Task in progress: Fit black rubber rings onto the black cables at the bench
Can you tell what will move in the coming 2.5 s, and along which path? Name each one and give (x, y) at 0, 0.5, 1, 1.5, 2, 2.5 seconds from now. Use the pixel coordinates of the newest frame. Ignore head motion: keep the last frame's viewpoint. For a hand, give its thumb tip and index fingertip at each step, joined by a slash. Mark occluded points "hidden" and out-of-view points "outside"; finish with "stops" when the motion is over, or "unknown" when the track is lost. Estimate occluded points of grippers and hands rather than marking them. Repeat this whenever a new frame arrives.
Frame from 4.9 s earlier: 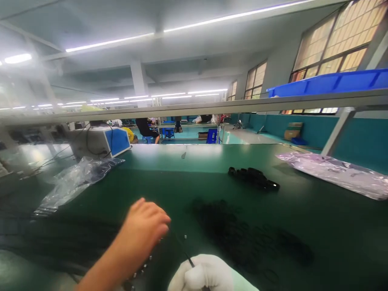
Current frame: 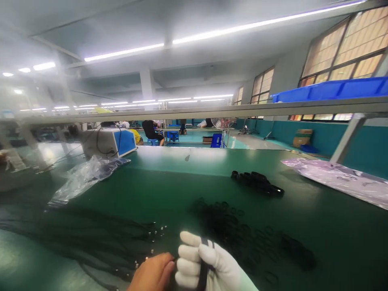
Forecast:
black cable: (204, 263) (198, 272) (193, 285) (192, 282) (203, 278) (217, 273)
left hand: (175, 265)/(177, 280) (187, 279)/(181, 290) (188, 277)/(184, 278) (179, 277)/(183, 276) unknown
right hand: (206, 251)/(190, 243) (190, 252)/(184, 247) outside (194, 287)/(180, 284) unknown

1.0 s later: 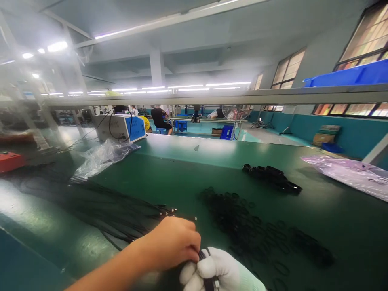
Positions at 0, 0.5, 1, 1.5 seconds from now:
black cable: (206, 265) (206, 263) (219, 262) (238, 260)
left hand: (201, 258)/(197, 258) (192, 257)/(196, 257) unknown
right hand: (202, 273)/(193, 274) (209, 267)/(193, 263) unknown

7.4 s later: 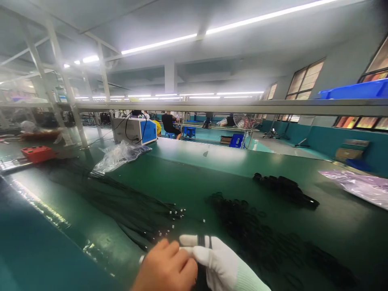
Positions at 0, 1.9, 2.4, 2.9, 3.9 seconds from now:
black cable: (201, 260) hidden (203, 250) (205, 249) (204, 256)

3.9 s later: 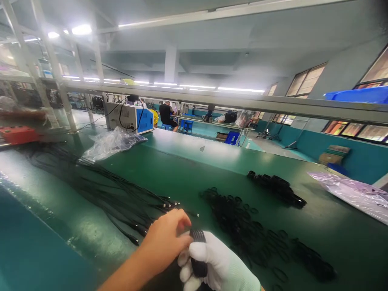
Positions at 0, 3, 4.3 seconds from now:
black cable: (198, 252) (203, 249) (206, 247)
left hand: (186, 237)/(188, 232) (198, 270)/(204, 238) (195, 228)/(207, 229)
right hand: (190, 248)/(182, 250) (195, 259)/(193, 223) (215, 232)/(191, 238)

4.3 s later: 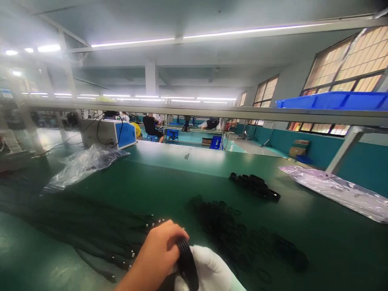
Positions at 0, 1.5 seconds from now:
black cable: (187, 264) (181, 255)
left hand: (175, 245)/(189, 243) (180, 248)/(177, 258)
right hand: (193, 245)/(171, 258) (180, 269)/(171, 250)

